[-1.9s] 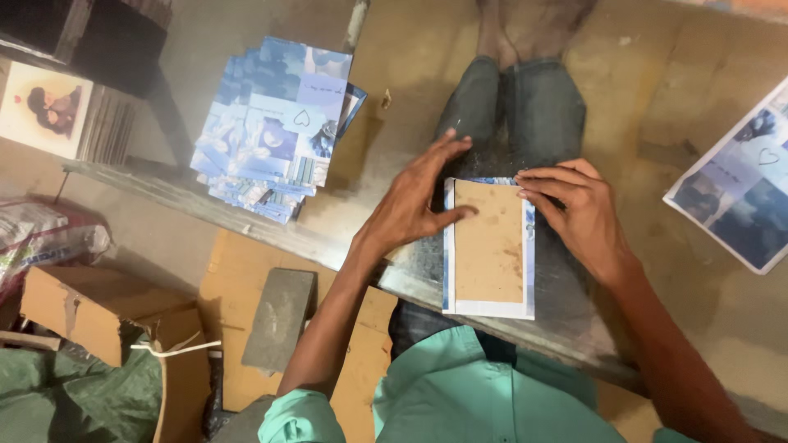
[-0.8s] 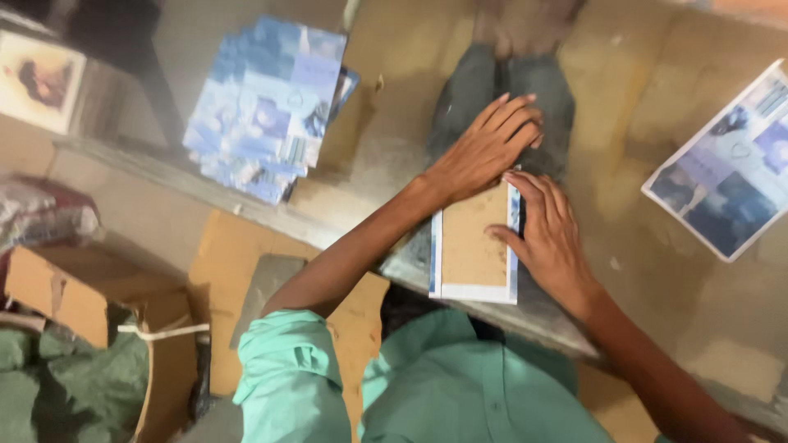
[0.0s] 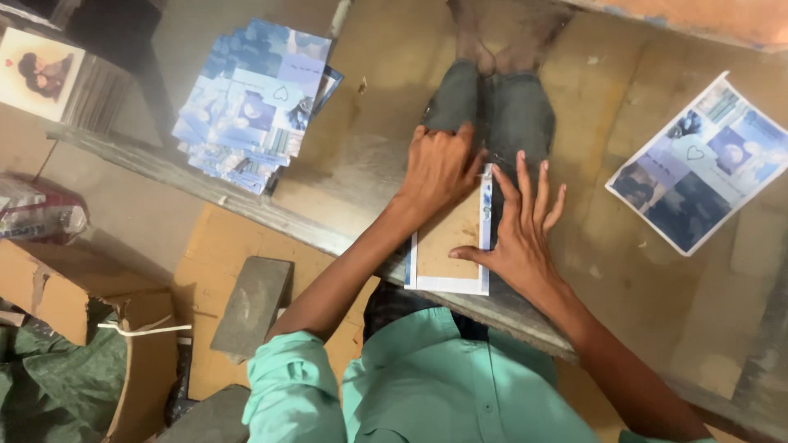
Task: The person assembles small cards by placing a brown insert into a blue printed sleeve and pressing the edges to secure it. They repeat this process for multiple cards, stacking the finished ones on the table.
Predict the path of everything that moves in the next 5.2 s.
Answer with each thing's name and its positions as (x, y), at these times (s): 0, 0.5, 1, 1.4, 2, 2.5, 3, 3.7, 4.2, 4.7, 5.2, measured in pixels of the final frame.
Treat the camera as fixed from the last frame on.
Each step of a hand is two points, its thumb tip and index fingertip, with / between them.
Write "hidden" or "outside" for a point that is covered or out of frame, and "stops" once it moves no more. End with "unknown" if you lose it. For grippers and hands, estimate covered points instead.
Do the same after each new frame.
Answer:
blue printed card with brown insert: (451, 230) (535, 207) (502, 235) (496, 238) (486, 246) (485, 259) (478, 252) (478, 251) (245, 70) stops
blue printed card with brown insert: (698, 164) (698, 164) (698, 164) (698, 164) (698, 164) (698, 164) (698, 164) (698, 164) (698, 164) (730, 140) (712, 152)
left hand: (479, 153)/(466, 130) (473, 255)/(473, 241) (468, 166)/(485, 175) (479, 176)/(480, 175) (472, 236)/(487, 198) (480, 87)/(479, 60) (546, 98)/(569, 55) (522, 206)/(505, 182) (229, 120)/(147, 88) (212, 153)/(206, 138) (284, 180)/(277, 167)
right hand: (450, 258)/(499, 167) (574, 184)/(573, 147) (569, 174)/(544, 187) (534, 189)/(524, 181) (506, 216)/(522, 186) (496, 262)/(497, 218) (484, 251)/(546, 189) (474, 300)/(499, 232) (583, 178)/(669, 133) (636, 165)/(643, 162) (646, 151)/(659, 151)

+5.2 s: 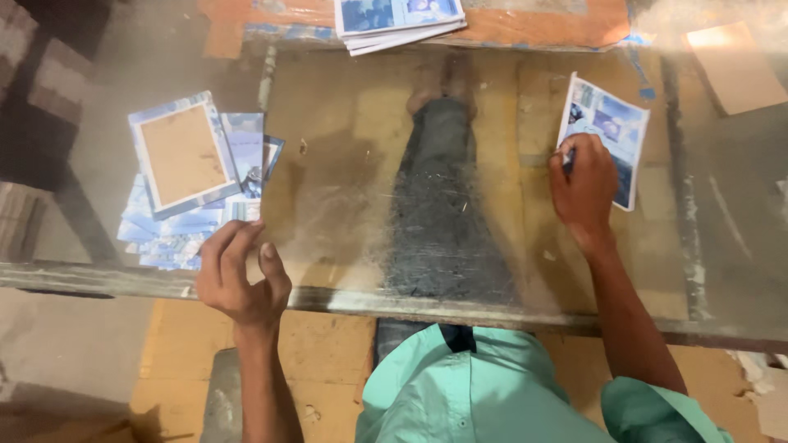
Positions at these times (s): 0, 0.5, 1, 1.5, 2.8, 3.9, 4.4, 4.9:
blue printed card with brown insert: (601, 141) (527, 279) (450, 249) (443, 230) (445, 225) (453, 268) (446, 222) (444, 208)
left hand: (264, 236)/(256, 224) (480, 288)/(506, 257) (422, 235)/(432, 206) (419, 234)/(426, 206) (391, 239)/(365, 199) (426, 274)/(453, 236) (407, 223)/(413, 195) (415, 220)/(422, 198)
right hand: (556, 153)/(565, 151) (585, 204)/(592, 215) (486, 216)/(477, 197) (462, 220)/(452, 201) (435, 251)/(460, 191) (489, 238)/(485, 221) (475, 200)/(460, 189) (437, 225)/(430, 197)

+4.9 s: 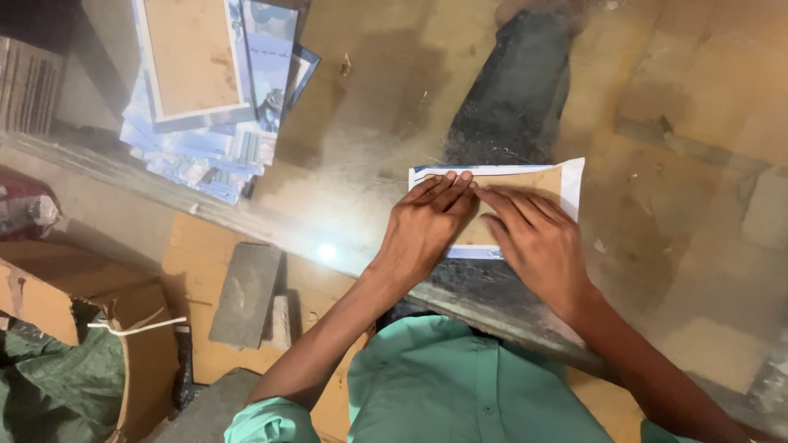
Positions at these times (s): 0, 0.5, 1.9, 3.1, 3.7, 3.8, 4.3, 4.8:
blue printed card with brown insert: (495, 210) (482, 217) (488, 243) (478, 238) (467, 246) (465, 248) (482, 237) (489, 242)
left hand: (458, 208)/(472, 185) (542, 240)/(517, 175) (461, 167)/(479, 180) (441, 150)/(459, 167) (433, 161)/(451, 168) (429, 165)/(447, 171) (457, 160)/(466, 159) (445, 162)/(454, 184)
right hand: (482, 219)/(483, 184) (507, 237)/(566, 169) (566, 179)/(541, 188) (530, 183)/(528, 137) (517, 186)/(516, 138) (511, 187)/(507, 140) (536, 178)/(541, 136) (536, 182)/(543, 141)

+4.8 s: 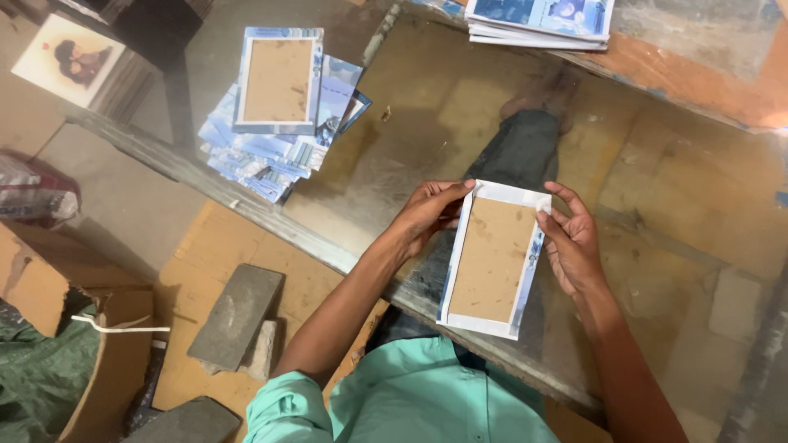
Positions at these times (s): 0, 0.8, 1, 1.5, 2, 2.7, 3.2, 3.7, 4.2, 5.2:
blue printed card with brown insert: (495, 258) (491, 263) (483, 270) (485, 276) (488, 265) (480, 266) (481, 267) (535, 277) (520, 271) (493, 290)
left hand: (469, 182)/(474, 202) (466, 205)/(474, 201) (452, 204)/(465, 197) (476, 246)/(485, 225) (504, 87)/(509, 59) (589, 200)/(618, 174) (517, 217)/(501, 211) (509, 233)/(518, 223) (494, 202)/(505, 221) (492, 267)/(515, 221)
right hand: (539, 213)/(547, 183) (530, 220)/(543, 187) (522, 226)/(531, 206) (500, 277)/(508, 209) (502, 267)/(500, 234) (492, 262)/(558, 204) (479, 296)/(531, 223) (557, 235)/(558, 211) (579, 229)/(558, 234) (535, 254)/(538, 242)

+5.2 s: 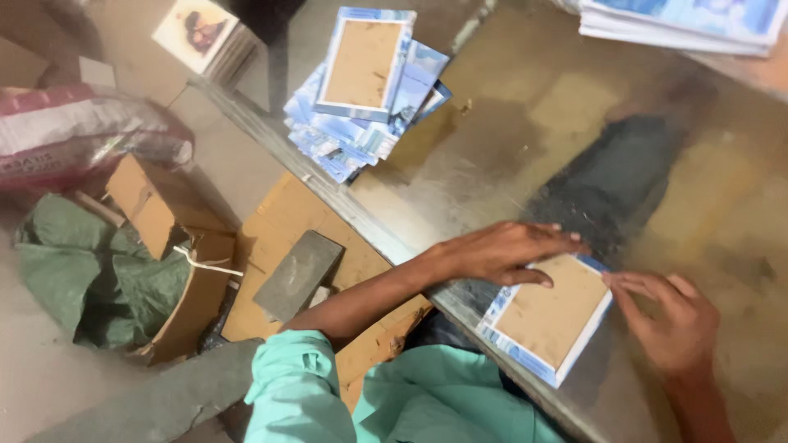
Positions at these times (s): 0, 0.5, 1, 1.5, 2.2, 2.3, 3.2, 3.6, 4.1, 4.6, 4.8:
blue printed card with brown insert: (548, 313) (542, 312) (539, 296) (529, 299) (523, 296) (523, 299) (527, 301) (526, 299) (556, 288) (567, 285) (566, 286)
left hand: (552, 288)/(591, 243) (544, 289)/(570, 263) (546, 275)/(556, 259) (621, 202)/(670, 178) (647, 260)/(680, 241) (647, 280)/(685, 264) (600, 209)/(625, 193) (551, 210)/(549, 200) (561, 262)/(567, 234) (539, 254)/(526, 230) (536, 267)/(543, 256)
right hand: (611, 285)/(618, 273) (554, 317)/(578, 255) (553, 304)/(572, 260) (547, 308)/(565, 274) (541, 300)/(642, 263) (539, 303)/(644, 268) (543, 302)/(654, 270) (503, 348)/(561, 268) (587, 312)/(593, 288) (599, 309)/(606, 287) (606, 307)/(621, 276)

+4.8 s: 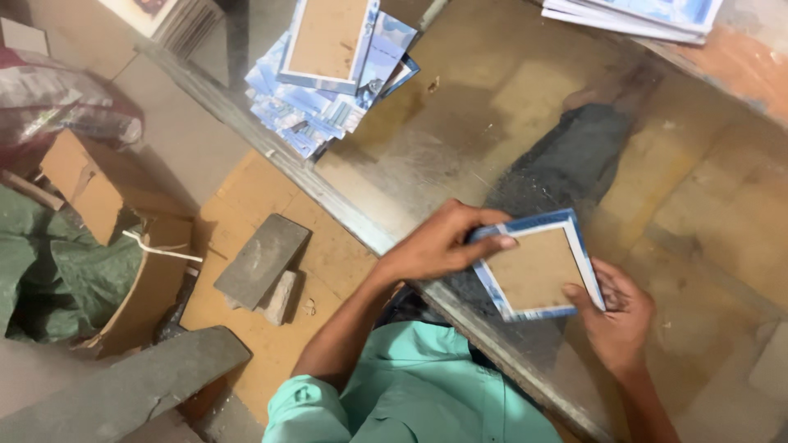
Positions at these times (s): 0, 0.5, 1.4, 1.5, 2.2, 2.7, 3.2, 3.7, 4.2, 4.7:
blue printed card with brown insert: (536, 266) (335, 54) (319, 71) stops
blue printed card with brown insert: (646, 5) (646, 5) outside outside (764, 213) (497, 322) (506, 293) (518, 289) (516, 285) (483, 309)
left hand: (512, 245)/(517, 234) (331, 100)/(322, 70) (667, 35)/(662, 31) (668, 21)/(661, 16) (589, 44)/(603, 53) (483, 274)/(521, 249) (450, 232)/(477, 194) (341, 103)/(321, 54) (363, 119)/(344, 69) (464, 285)/(510, 274)
right hand: (575, 282)/(586, 252) (603, 265)/(616, 227) (614, 260)/(627, 233) (615, 259)/(627, 233) (643, 276)/(697, 232) (559, 320)/(558, 299) (566, 287)/(562, 254) (567, 283)/(560, 248) (571, 283)/(565, 247) (551, 295)/(555, 261)

